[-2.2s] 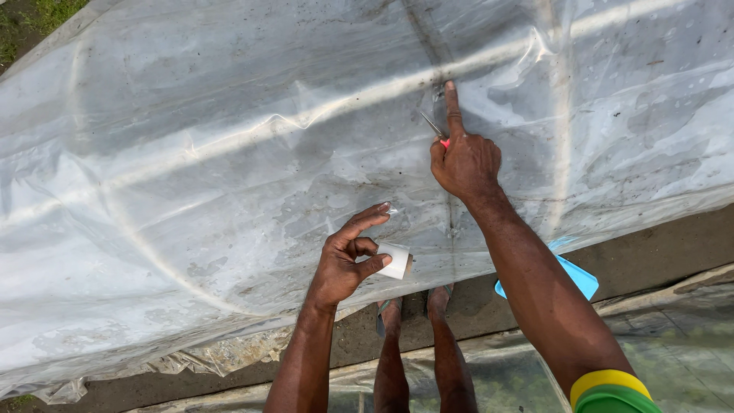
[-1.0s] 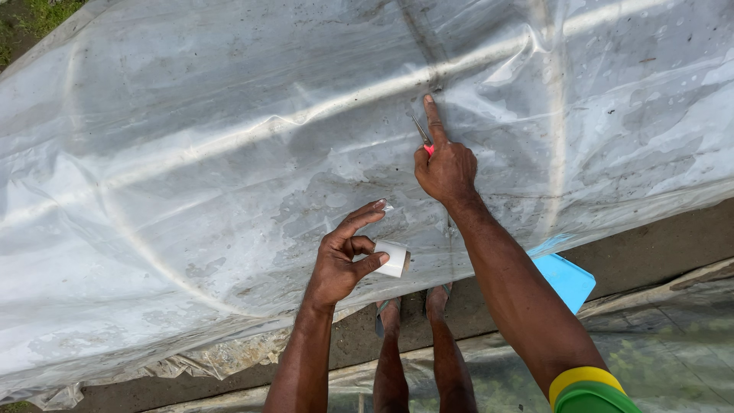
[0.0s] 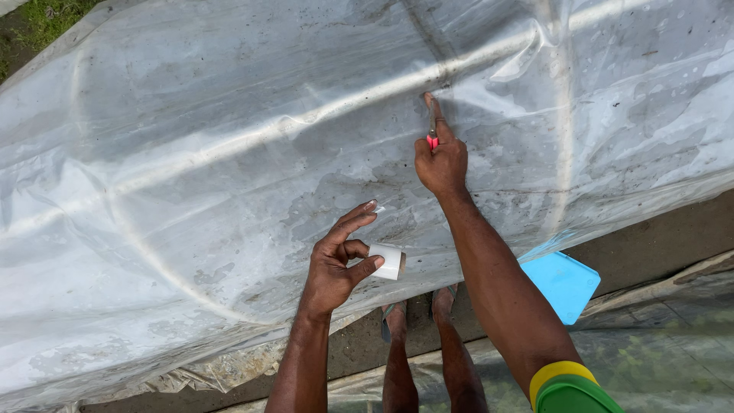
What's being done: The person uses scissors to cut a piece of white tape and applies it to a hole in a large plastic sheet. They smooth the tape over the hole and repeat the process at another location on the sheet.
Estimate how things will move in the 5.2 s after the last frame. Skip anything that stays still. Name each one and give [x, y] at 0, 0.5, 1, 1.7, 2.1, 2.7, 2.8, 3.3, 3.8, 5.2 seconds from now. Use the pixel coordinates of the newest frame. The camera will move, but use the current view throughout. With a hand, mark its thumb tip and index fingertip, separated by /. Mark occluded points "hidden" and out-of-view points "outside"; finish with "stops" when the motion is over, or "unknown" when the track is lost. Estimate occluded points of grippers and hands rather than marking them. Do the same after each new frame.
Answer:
roll of white tape: [387, 262] [393, 261] [394, 260] [405, 258] [413, 253] [413, 248] [413, 249] [417, 230] [456, 202] [436, 202]
small scissors with pink handles: [432, 134] [436, 127] [435, 129] [440, 125] [438, 127] [448, 123] [456, 118] [484, 91] [511, 142] [520, 129]
small cut piece of tape: [377, 208] [386, 208] [388, 207] [400, 205] [408, 198] [408, 195] [409, 195] [410, 172] [448, 137] [478, 127]
left hand: [382, 261]/[374, 219] [389, 260]/[382, 218] [390, 261]/[383, 217] [401, 258]/[396, 214] [410, 252]/[405, 209] [410, 249]/[405, 205] [410, 249]/[405, 204] [414, 230]/[405, 180] [450, 195]/[421, 120] [434, 199]/[410, 123]
right hand: [430, 139]/[442, 90] [429, 138]/[451, 82] [439, 142]/[439, 89] [453, 130]/[433, 86] [452, 130]/[432, 90] [455, 131]/[447, 94] [439, 114]/[452, 109] [460, 94]/[483, 98] [477, 141]/[472, 137] [491, 128]/[493, 132]

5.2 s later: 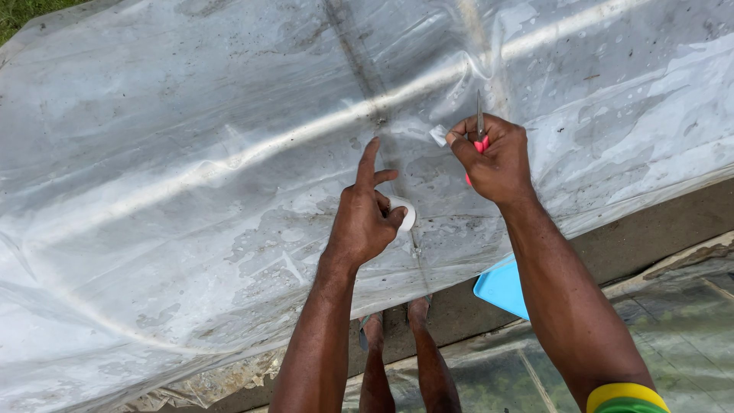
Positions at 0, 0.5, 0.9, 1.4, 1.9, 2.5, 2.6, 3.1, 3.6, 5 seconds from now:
roll of white tape: [403, 215] [419, 214] [418, 215] [417, 216] [419, 218] [417, 222] [415, 224] [414, 226] [405, 234] [505, 319]
small scissors with pink handles: [481, 137] [452, 109] [445, 112] [465, 98] [448, 101] [450, 102] [455, 96] [437, 80] [448, 84] [468, 377]
small cut piece of tape: [439, 135] [420, 107] [420, 110] [428, 107] [420, 106] [423, 109] [424, 106] hidden hidden hidden
left hand: [400, 211]/[370, 136] [416, 204]/[408, 121] [412, 205]/[410, 126] [409, 208]/[407, 129] [414, 208]/[409, 131] [414, 214]/[405, 139] [412, 215]/[404, 139] [413, 218]/[405, 142] [408, 229]/[398, 151] [500, 319]/[481, 302]
right hand: [452, 137]/[455, 140] [430, 112]/[433, 115] [425, 110]/[435, 113] [431, 106]/[466, 103] [420, 105]/[450, 106] [425, 110]/[455, 106] [428, 105]/[458, 105] [413, 93]/[442, 87] [418, 91]/[448, 82] [471, 383]/[469, 383]

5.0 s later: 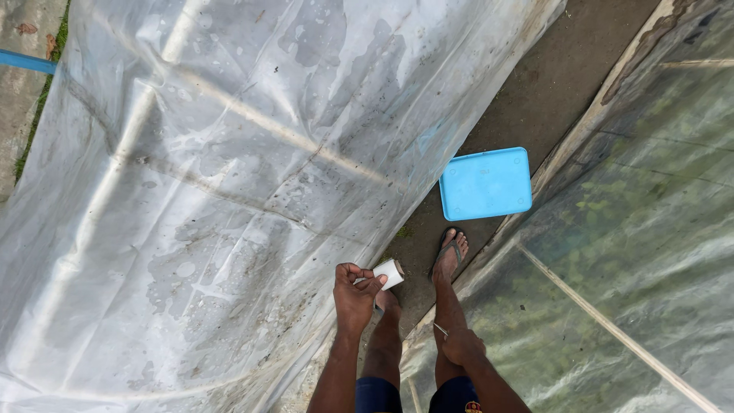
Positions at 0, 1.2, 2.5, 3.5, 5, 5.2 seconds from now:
roll of white tape: [389, 274] [455, 241] [461, 238] [446, 218] [474, 170] [477, 159]
small scissors with pink handles: [443, 332] [523, 219] hidden [456, 158] hidden [436, 143]
left hand: [382, 277]/[360, 271] [451, 244]/[438, 240] [456, 242]/[445, 238] [442, 222]/[432, 219] [469, 173]/[468, 169] [473, 158]/[471, 155]
right hand: [443, 337]/[450, 337] [518, 222]/[521, 220] [485, 168]/[495, 167] [441, 144]/[454, 143] [435, 144]/[453, 124] [436, 146]/[447, 123]

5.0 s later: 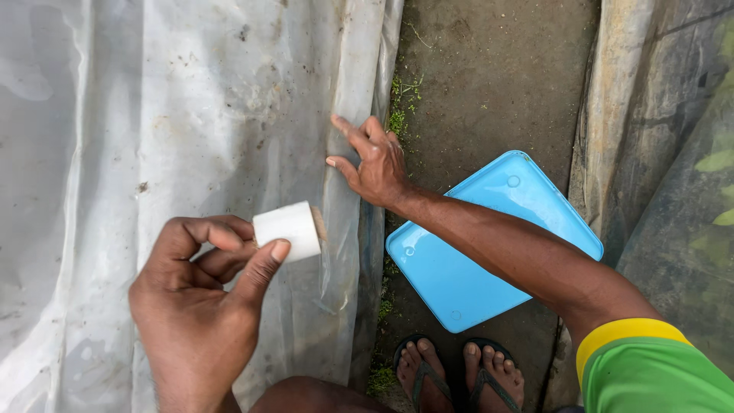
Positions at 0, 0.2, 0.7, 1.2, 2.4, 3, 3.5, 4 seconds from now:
roll of white tape: [289, 233] [265, 207] [305, 115] [293, 112] [293, 124] [312, 137] [314, 142] [322, 159]
small scissors with pink handles: hidden [330, 163] [323, 158] hidden [354, 102] [369, 108] [368, 100] [370, 123]
left hand: [276, 245]/[243, 246] [247, 212]/[212, 212] [283, 109]/[255, 105] [280, 109]/[251, 106] [304, 136]/[274, 111] [321, 148]/[311, 140] [327, 139]/[317, 139] [330, 156]/[311, 149]
right hand: [333, 165]/[338, 117] [341, 167]/[324, 121] [344, 163]/[309, 134] [357, 134]/[344, 124] [308, 110]/[319, 113] [329, 128]/[335, 119] [334, 123]/[343, 121] [345, 143]/[353, 142]

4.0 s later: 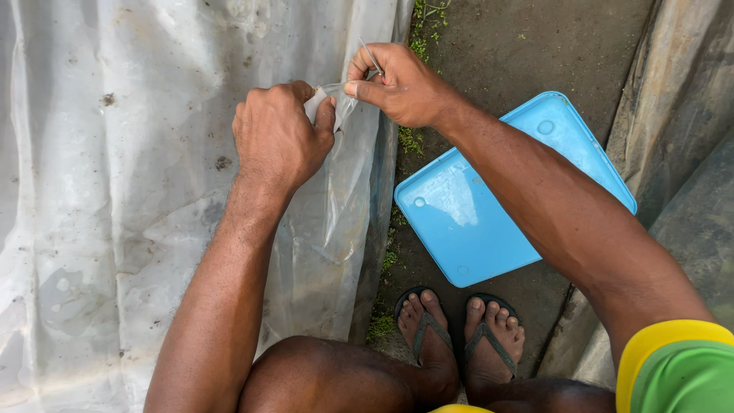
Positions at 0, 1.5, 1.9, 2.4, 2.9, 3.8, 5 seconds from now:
roll of white tape: [322, 108] [326, 118] [323, 120] [322, 121] [313, 116] [306, 115] [320, 133]
small scissors with pink handles: [375, 65] [359, 67] [362, 66] [364, 63] [406, 137] [456, 168] [371, 154]
left hand: [331, 104]/[309, 97] [341, 126]/[316, 112] [339, 129]/[314, 115] [336, 127]/[311, 114] [321, 120]/[297, 107] [314, 117]/[292, 103] [322, 131]/[312, 124]
right hand: [347, 90]/[357, 90] [336, 100]/[353, 87] [339, 105]/[353, 88] [338, 107]/[358, 87] [441, 156]/[431, 146] [471, 183]/[461, 168] [389, 170]/[368, 166]

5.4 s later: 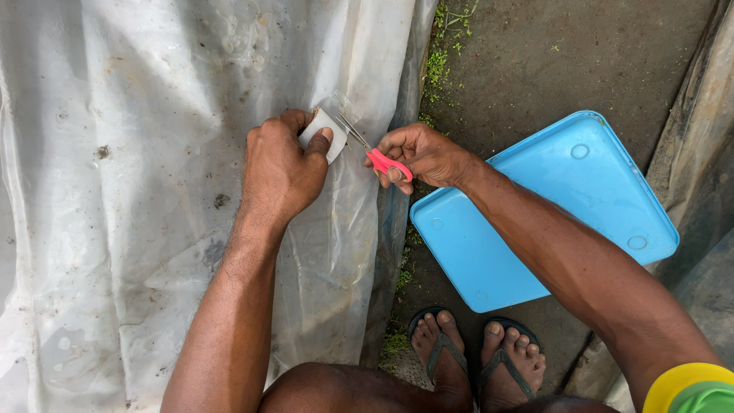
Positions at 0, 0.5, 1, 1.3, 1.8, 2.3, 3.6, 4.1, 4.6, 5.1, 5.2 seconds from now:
roll of white tape: [325, 134] [322, 135] [320, 137] [320, 138] [320, 140] [317, 142] [345, 212] [353, 238] [353, 244] [345, 248] [344, 247]
small scissors with pink handles: [375, 154] [374, 157] [374, 156] [370, 155] [365, 152] [351, 140] [419, 133] [388, 153] [378, 138] [368, 129] [370, 131]
left hand: [325, 134]/[315, 122] [322, 135]/[312, 127] [318, 136]/[310, 128] [317, 134]/[310, 126] [317, 136]/[309, 126] [311, 140]/[304, 126] [344, 185]/[354, 155] [368, 203]/[371, 187] [370, 212]/[365, 205] stops
right hand: [389, 172]/[372, 164] [383, 179]/[372, 168] [392, 177]/[373, 167] [384, 179]/[370, 166] [376, 176]/[364, 163] [362, 162]/[352, 152] [395, 127]/[385, 101] [391, 153]/[362, 112] [385, 144]/[351, 105] [377, 137]/[336, 94] [381, 139]/[339, 98]

